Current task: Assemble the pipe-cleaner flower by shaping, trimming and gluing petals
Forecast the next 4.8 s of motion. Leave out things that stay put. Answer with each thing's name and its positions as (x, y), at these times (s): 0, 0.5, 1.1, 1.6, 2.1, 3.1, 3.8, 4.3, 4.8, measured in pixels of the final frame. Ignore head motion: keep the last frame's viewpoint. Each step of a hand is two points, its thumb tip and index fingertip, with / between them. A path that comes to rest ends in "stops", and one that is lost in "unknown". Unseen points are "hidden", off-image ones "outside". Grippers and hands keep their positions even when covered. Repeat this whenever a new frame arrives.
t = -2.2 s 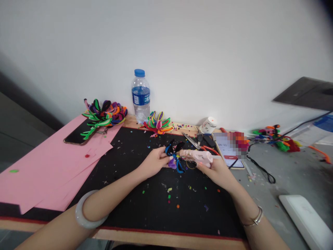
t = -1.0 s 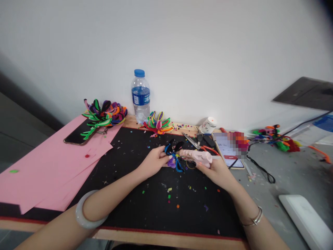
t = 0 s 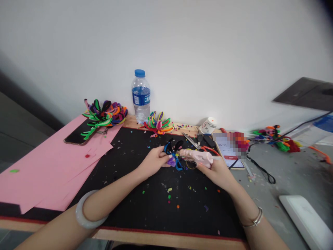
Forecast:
right hand: (198, 164)/(195, 163) (198, 165)/(193, 159) (197, 165)/(191, 158) (196, 165)/(190, 157) (197, 165)/(191, 157) (197, 165)/(191, 157) (199, 162)/(194, 154) (199, 163)/(194, 159) (198, 163)/(193, 157)

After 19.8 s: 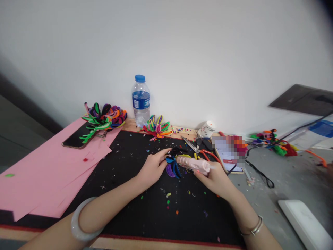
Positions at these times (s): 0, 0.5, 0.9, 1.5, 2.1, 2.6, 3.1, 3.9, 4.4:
left hand: (166, 161)/(172, 150) (167, 160)/(172, 149) (170, 160)/(173, 150) (173, 158)/(174, 152) (175, 161)/(177, 156) stops

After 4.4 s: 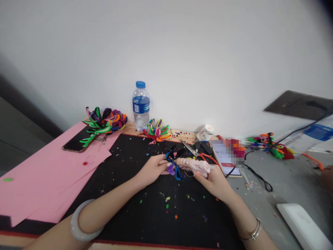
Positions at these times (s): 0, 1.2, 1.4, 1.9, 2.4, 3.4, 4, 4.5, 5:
right hand: (195, 172)/(190, 170) (196, 172)/(189, 166) (195, 173)/(189, 168) (195, 173)/(191, 171) (195, 173)/(191, 172) (195, 173)/(190, 170) (196, 173)/(196, 176) (195, 173)/(193, 174) (196, 172)/(194, 173)

